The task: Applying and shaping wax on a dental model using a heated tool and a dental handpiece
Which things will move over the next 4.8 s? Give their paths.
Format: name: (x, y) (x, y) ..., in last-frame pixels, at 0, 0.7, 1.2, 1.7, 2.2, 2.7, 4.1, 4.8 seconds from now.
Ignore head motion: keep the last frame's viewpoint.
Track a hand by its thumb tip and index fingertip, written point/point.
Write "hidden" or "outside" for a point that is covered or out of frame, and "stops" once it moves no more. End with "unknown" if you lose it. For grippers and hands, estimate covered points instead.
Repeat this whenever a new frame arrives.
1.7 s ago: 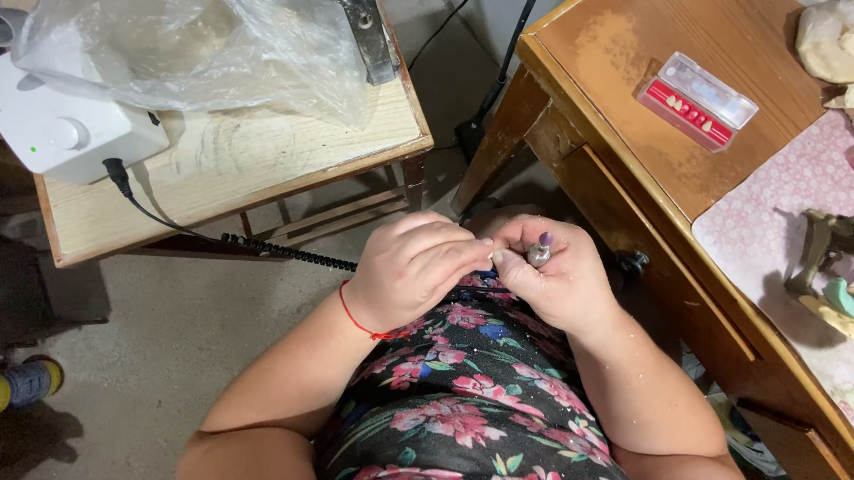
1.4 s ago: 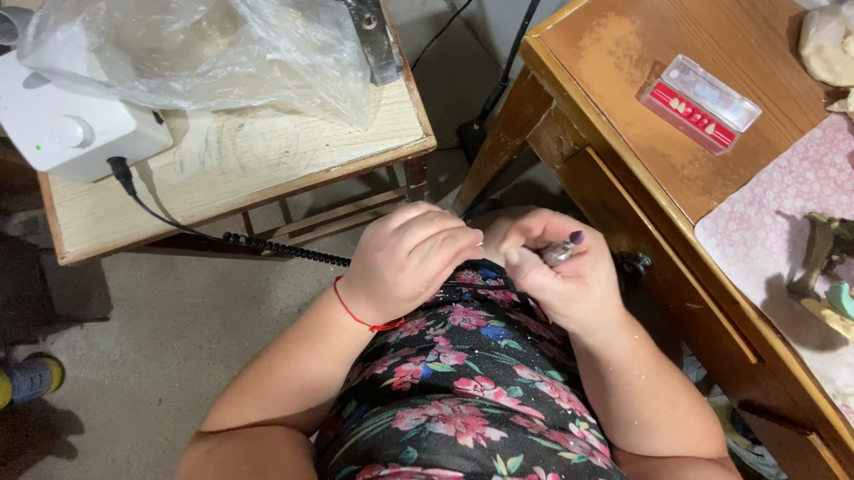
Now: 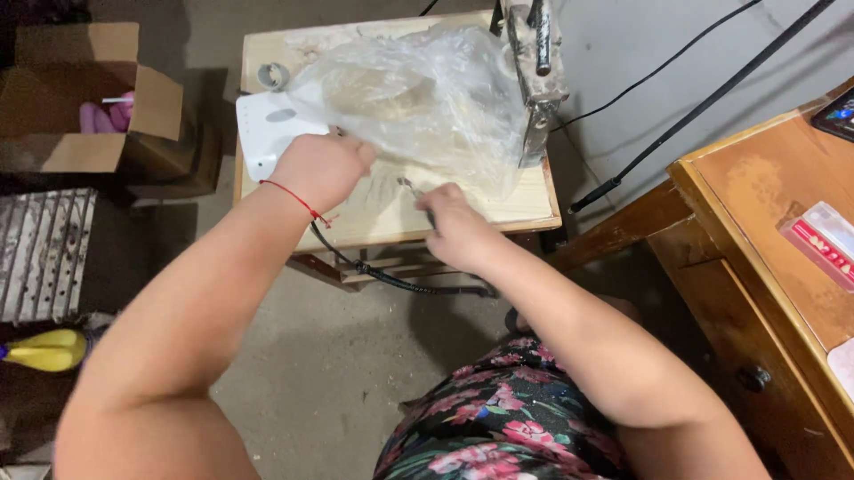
dental handpiece with purple bur: (430, 213) (432, 194) stops
left hand: (361, 168)/(354, 166) (511, 282)/(511, 289) outside outside outside outside outside outside
right hand: (435, 239)/(422, 208) (580, 330)/(578, 306) outside outside outside outside outside outside

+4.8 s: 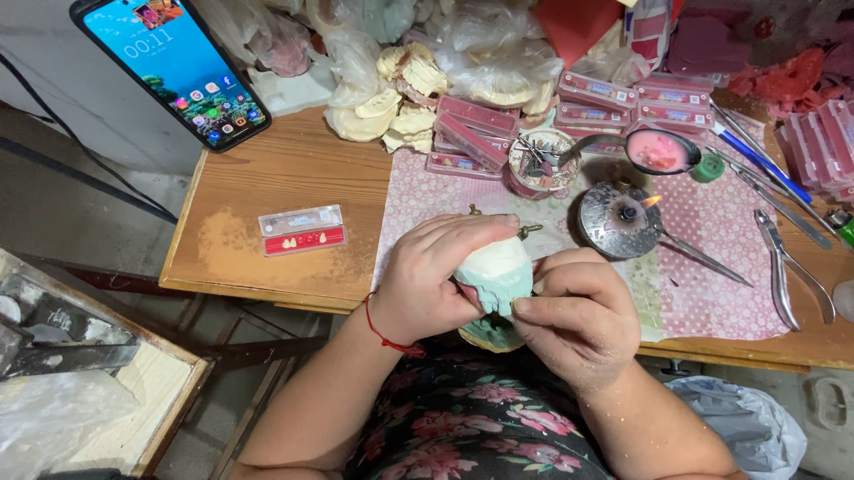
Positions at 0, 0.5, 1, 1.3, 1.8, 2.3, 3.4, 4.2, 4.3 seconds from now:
small artificial tooth: hidden hidden hidden (509, 271) hidden hidden (514, 471) hidden hidden
green dental model on hinged articulator: (495, 284) (496, 285) (491, 278) (481, 270) (474, 259) (477, 250) (494, 231) stops
left hand: (488, 272)/(517, 231) (491, 269)/(514, 228) (477, 265)/(507, 218) (472, 262)/(507, 203) (491, 258)/(504, 198) (484, 257)/(497, 192) outside/(510, 475) outside outside
right hand: (505, 309)/(517, 306) (504, 314)/(517, 309) (509, 296)/(513, 286) (509, 268)/(522, 261) (512, 258)/(511, 247) (509, 249)/(513, 231) (520, 459)/(500, 441) outside outside

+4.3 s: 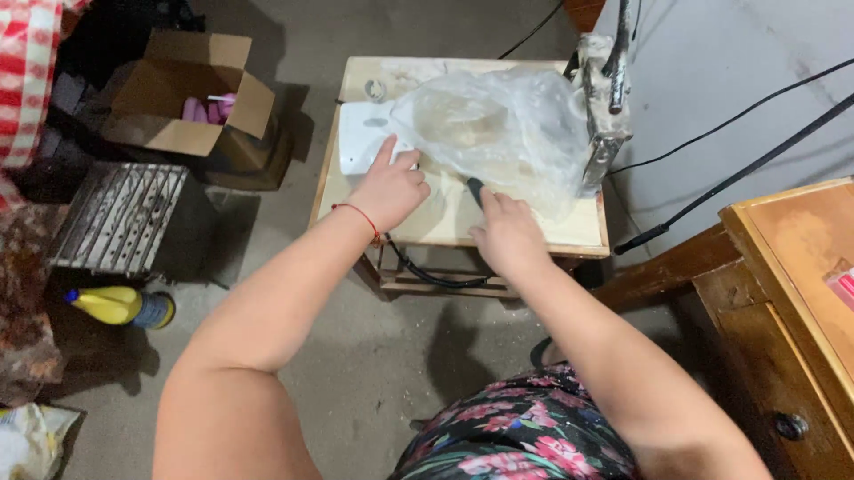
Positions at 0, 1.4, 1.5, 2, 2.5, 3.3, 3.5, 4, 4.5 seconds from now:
dental handpiece with purple bur: (478, 192) (768, 317) (776, 318) (789, 323) (775, 323) (761, 331) (756, 332) (749, 335) (763, 326)
small artificial tooth: hidden (663, 330) (668, 334) (694, 342) (706, 348) (724, 351) stops
left hand: (421, 184)/(417, 188) (674, 330)/(687, 316) (677, 330)/(688, 319) (689, 336)/(699, 332) (699, 342)/(710, 338) (722, 344)/(725, 343) (722, 343)/(724, 340) (722, 344)/(724, 339) (721, 346)/(727, 345)
right hand: (474, 232)/(486, 190) (656, 339)/(658, 337) (657, 342)/(662, 343) (668, 349)/(670, 357) (687, 388)/(661, 367) (694, 382)/(660, 365) (690, 382)/(651, 360) (688, 383)/(643, 360) (695, 379)/(664, 363)

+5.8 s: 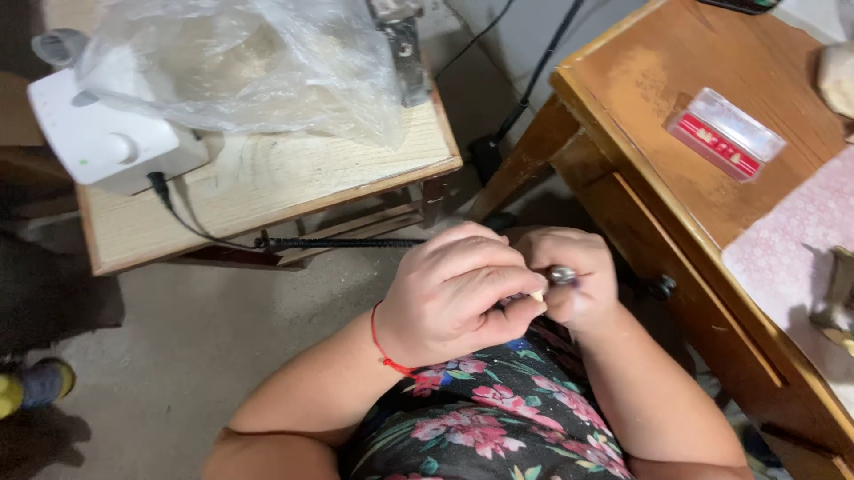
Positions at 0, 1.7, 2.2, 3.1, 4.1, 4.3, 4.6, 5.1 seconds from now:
green dental model on hinged articulator: (839, 300) (839, 300) (839, 300) (822, 302) outside outside outside outside
left hand: (540, 282)/(539, 283) (495, 210)/(467, 219) outside outside outside outside outside outside
right hand: (542, 300)/(534, 286) outside outside outside outside outside outside outside

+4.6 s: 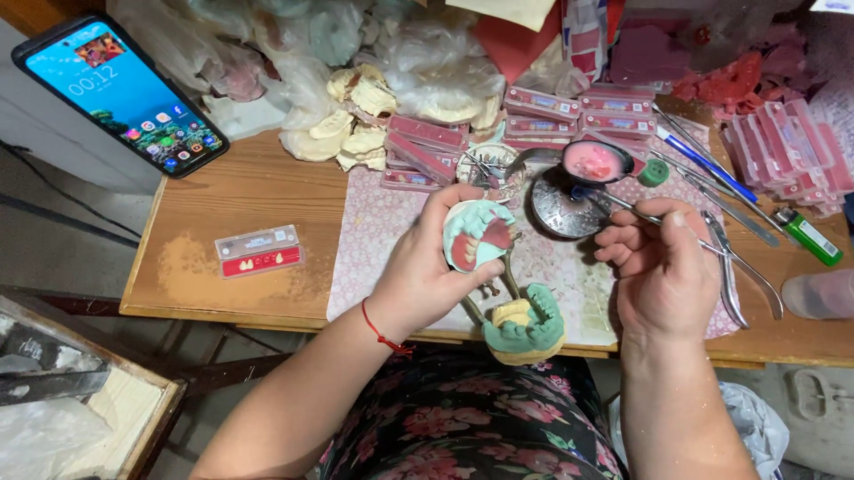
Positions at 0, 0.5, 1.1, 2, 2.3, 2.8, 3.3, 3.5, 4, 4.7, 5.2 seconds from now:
green dental model on hinged articulator: (499, 277) (496, 280) (497, 280) (498, 283) (512, 282) (511, 287) stops
metal wax spatula: (658, 223) (662, 221) (670, 221) (666, 221) (669, 223) (672, 227) (694, 233) (677, 232) (663, 218) (669, 200) (662, 219)
left hand: (497, 270)/(476, 199) (497, 289)/(476, 205) (493, 278)/(477, 215) (488, 279)/(480, 214) (507, 286)/(484, 218) (505, 301)/(481, 225) (505, 304)/(480, 225) (505, 306)/(480, 224) (506, 300)/(487, 220) (501, 301)/(482, 224) (505, 309)/(481, 225)
right hand: (670, 215)/(648, 211) (675, 213)/(652, 212) (681, 214)/(653, 212) (684, 216)/(657, 215) (680, 218)/(655, 215) (687, 220)/(656, 214) (702, 224)/(674, 219) (683, 227)/(657, 224) (663, 208)/(639, 209) (690, 203)/(660, 188) (685, 221)/(655, 208)

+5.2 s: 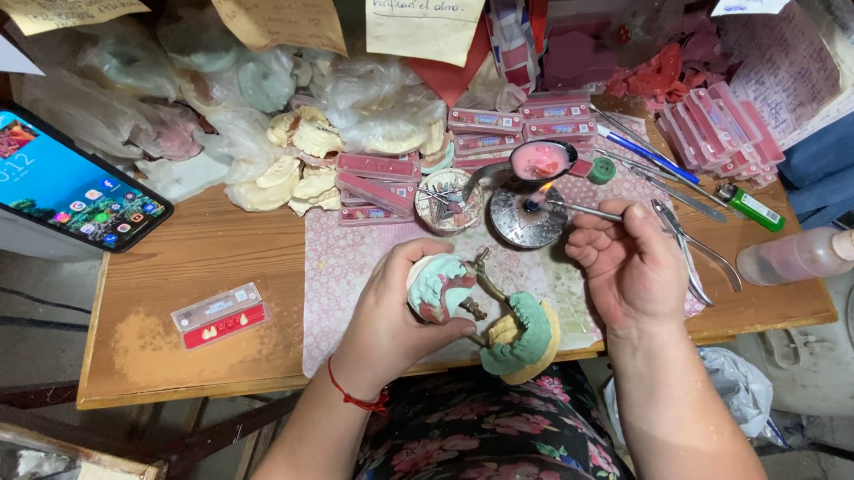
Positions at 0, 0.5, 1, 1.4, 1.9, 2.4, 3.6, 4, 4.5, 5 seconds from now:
green dental model on hinged articulator: (480, 312) (476, 312) (469, 312) (467, 313) (467, 312) (469, 314) (469, 314) (469, 314) (457, 311) (447, 307)
metal wax spatula: (611, 216) (581, 254) (533, 336) (521, 351) (523, 353) (538, 343) (519, 339) (515, 342) (650, 209) (659, 213)
left hand: (478, 331)/(441, 250) (457, 324)/(440, 253) (459, 327)/(440, 252) (458, 326)/(439, 251) (460, 327)/(439, 252) (459, 328)/(440, 252) (460, 329)/(440, 252) (460, 325)/(442, 249) (437, 310)/(424, 244) (424, 305)/(432, 234)
right hand: (633, 214)/(604, 205) (605, 242)/(574, 245) (537, 337)/(512, 324) (522, 373)/(503, 342) (529, 380)/(506, 345) (545, 370)/(517, 332) (524, 361)/(501, 327) (516, 366)/(495, 328) (643, 200)/(630, 191) (651, 247)/(638, 195)

